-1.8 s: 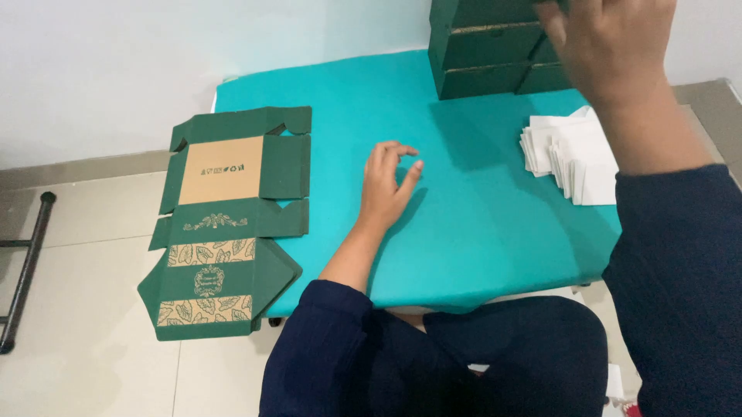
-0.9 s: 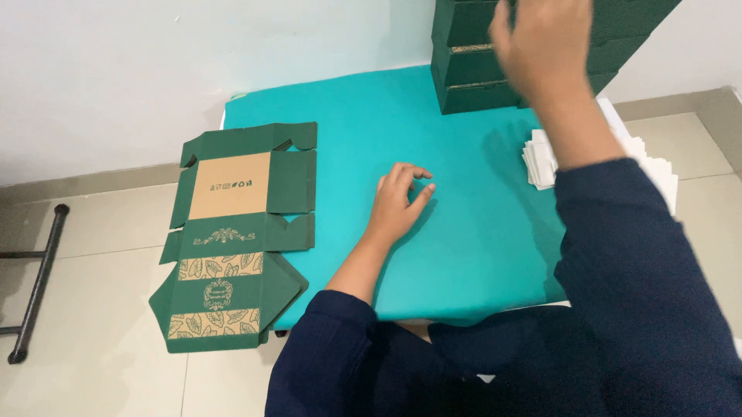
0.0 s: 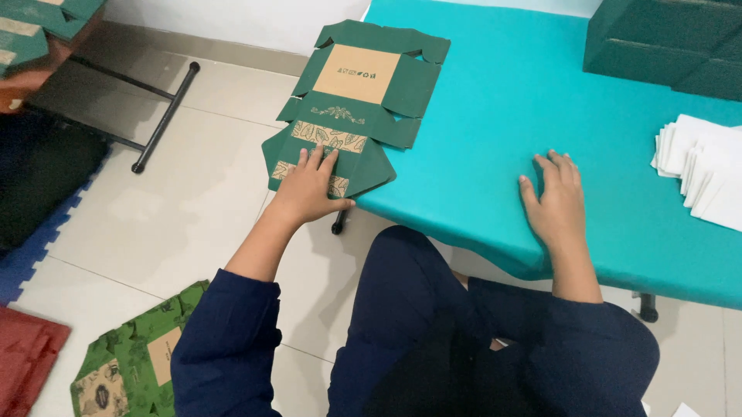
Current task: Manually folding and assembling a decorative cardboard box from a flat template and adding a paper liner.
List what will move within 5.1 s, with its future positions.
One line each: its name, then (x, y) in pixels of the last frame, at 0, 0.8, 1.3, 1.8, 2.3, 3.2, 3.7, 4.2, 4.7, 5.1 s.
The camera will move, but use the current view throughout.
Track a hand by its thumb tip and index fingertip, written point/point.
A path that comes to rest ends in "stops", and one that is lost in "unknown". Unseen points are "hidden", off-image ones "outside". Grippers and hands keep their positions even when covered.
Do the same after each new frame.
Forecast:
green and brown cardboard box template: (342, 109) (327, 11) (496, 111) (553, 146) (567, 148) (551, 164) (553, 165) (554, 159) (551, 182) (559, 170)
left hand: (352, 205)/(334, 150) (280, 75)/(291, 48) (357, 38)/(354, 61) (499, 262)/(512, 200) (480, 214)/(485, 210) (502, 276)/(514, 207) (494, 258)/(507, 204) (494, 273)/(509, 205) (496, 258)/(512, 232) (552, 243)/(562, 201)
right hand: (523, 178)/(537, 159) (530, 135)/(587, 90) (648, 116)/(651, 113) (615, 204)/(638, 195) (596, 251)/(588, 240) (512, 252)/(533, 213) (500, 244)/(516, 209) (548, 260)/(567, 227) (574, 277)/(564, 248) (624, 188)/(617, 182)

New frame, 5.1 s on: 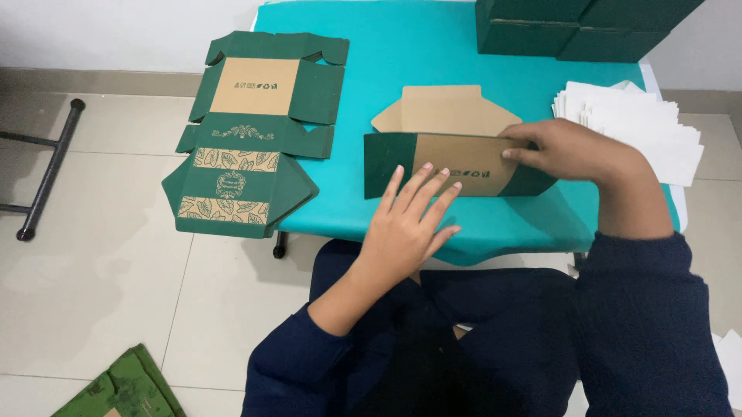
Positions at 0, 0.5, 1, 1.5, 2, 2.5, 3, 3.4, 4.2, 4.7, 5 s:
green and brown cardboard box template: (452, 151) (442, 145) (446, 147) (448, 150) (450, 168) (465, 157) (461, 160) (454, 172) (466, 154) (487, 167) (492, 149)
left hand: (457, 225)/(454, 183) (462, 230)/(443, 178) (464, 235)/(441, 182) (450, 259)/(447, 184) (452, 278)/(450, 199) (475, 272)/(457, 190) (456, 276)/(453, 196) (463, 281)/(456, 207) (408, 187)/(376, 155) (406, 201)/(395, 166) (417, 151)/(407, 106)
right hand: (512, 155)/(507, 150) (476, 143)/(474, 125) (470, 146)/(470, 129) (468, 146)/(469, 137) (462, 170)/(464, 153) (484, 159)/(477, 143) (488, 169)/(485, 148) (479, 181)/(477, 159) (488, 210)/(509, 166) (508, 222)/(521, 191) (516, 192)/(532, 168)

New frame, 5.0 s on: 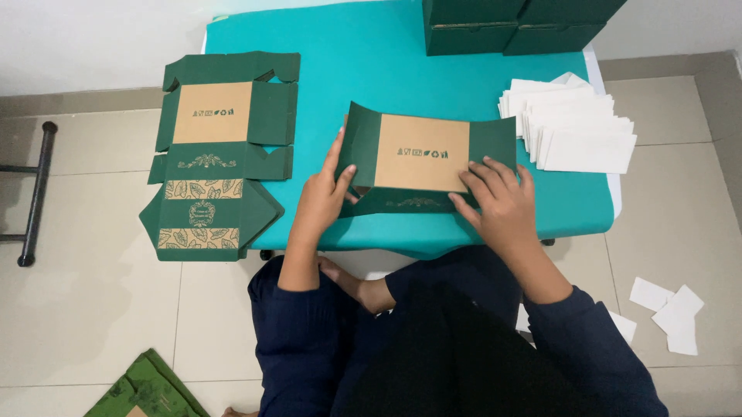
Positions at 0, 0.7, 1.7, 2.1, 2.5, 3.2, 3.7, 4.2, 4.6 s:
green and brown cardboard box template: (424, 160) (413, 158) (417, 158) (415, 156) (439, 111) (395, 164) stops
left hand: (355, 170)/(342, 129) (418, 255)/(398, 200) (414, 263)/(419, 204) (414, 259)/(415, 201) (428, 259)/(402, 209) (302, 224)/(282, 204) (311, 227)/(294, 198) (323, 222)/(298, 189) (312, 234)/(308, 201)
right hand: (452, 194)/(463, 173) (429, 194)/(419, 183) (465, 213)/(457, 206) (487, 161)/(502, 134) (497, 140)/(492, 130) (374, 243)/(363, 219) (372, 257)/(367, 225) (341, 240)/(345, 215) (324, 250)/(315, 212)

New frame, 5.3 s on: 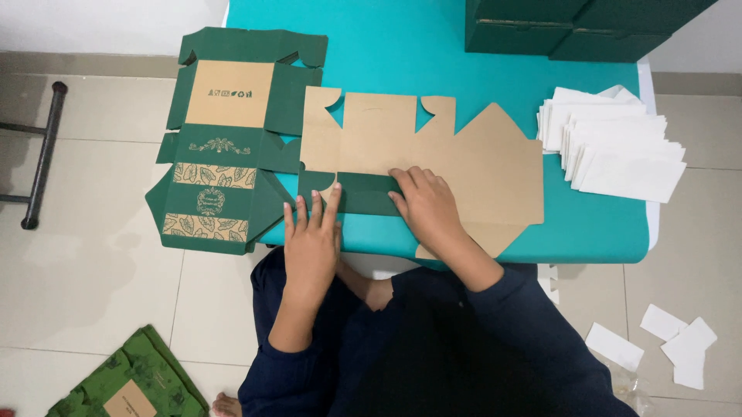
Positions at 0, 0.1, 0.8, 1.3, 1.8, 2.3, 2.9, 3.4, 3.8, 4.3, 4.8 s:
left hand: (338, 222)/(335, 187) (348, 223)/(344, 196) (361, 227)/(341, 201) (399, 234)/(372, 201) (431, 242)/(418, 206) (432, 241)/(420, 215) (428, 240)/(417, 214) (454, 250)/(433, 214) (471, 265)/(470, 216) (472, 264)/(466, 212) (466, 257)/(446, 203)
right hand: (390, 193)/(391, 171) (389, 194)/(389, 172) (409, 236)/(405, 217) (442, 239)/(434, 208) (450, 207)/(446, 184) (439, 235)/(428, 218) (491, 242)/(486, 221) (483, 206)/(493, 200) (467, 236)/(478, 208) (549, 200)/(539, 182) (510, 245)/(504, 239)

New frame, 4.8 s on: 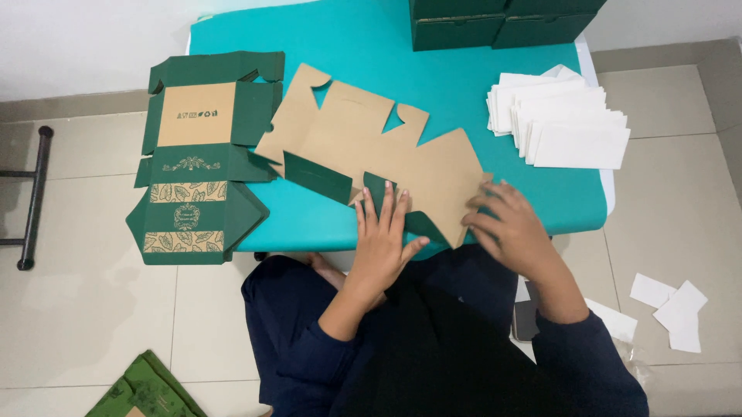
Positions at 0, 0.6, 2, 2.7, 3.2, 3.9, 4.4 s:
green and brown cardboard box template: (377, 156) (380, 131) (372, 149) (380, 163) (402, 172) (403, 173) (393, 176)
left hand: (430, 241)/(407, 193) (382, 235)/(361, 199) (351, 255)/(367, 239) (283, 213)/(296, 192) (321, 222)/(305, 198) (321, 228)/(311, 202) (325, 224)/(312, 199)
right hand: (471, 225)/(464, 220) (387, 225)/(381, 220) (446, 197)/(421, 185) (339, 250)/(337, 241) (320, 198)/(313, 176) (349, 249)/(344, 216) (358, 248)/(335, 216)

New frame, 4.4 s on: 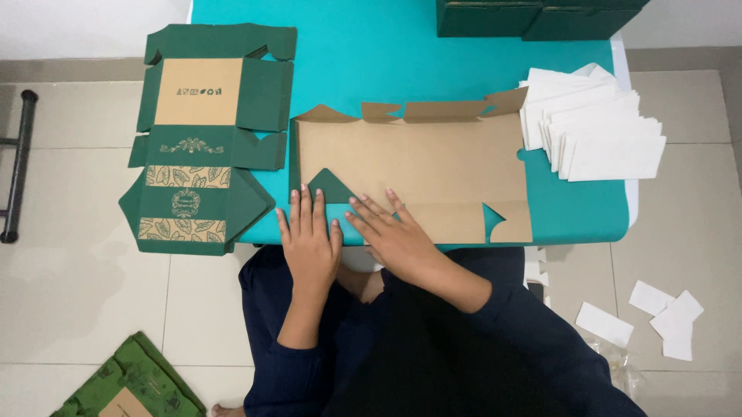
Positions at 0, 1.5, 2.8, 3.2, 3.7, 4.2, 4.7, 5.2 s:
green and brown cardboard box template: (410, 169) (409, 165) (409, 165) (408, 162) (409, 155) stops
left hand: (336, 217)/(322, 190) (360, 212)/(346, 196) (381, 237)/(368, 199) (388, 244)/(370, 198) (388, 243)/(370, 197) (386, 243)/(369, 197) (387, 240)/(367, 196) (412, 273)/(396, 224)
right hand: (370, 243)/(347, 209) (392, 191)/(396, 186) (378, 221)/(375, 197) (417, 248)/(413, 202) (456, 191)/(474, 152) (414, 210)/(404, 196) (480, 243)/(479, 197) (517, 228)/(506, 208)

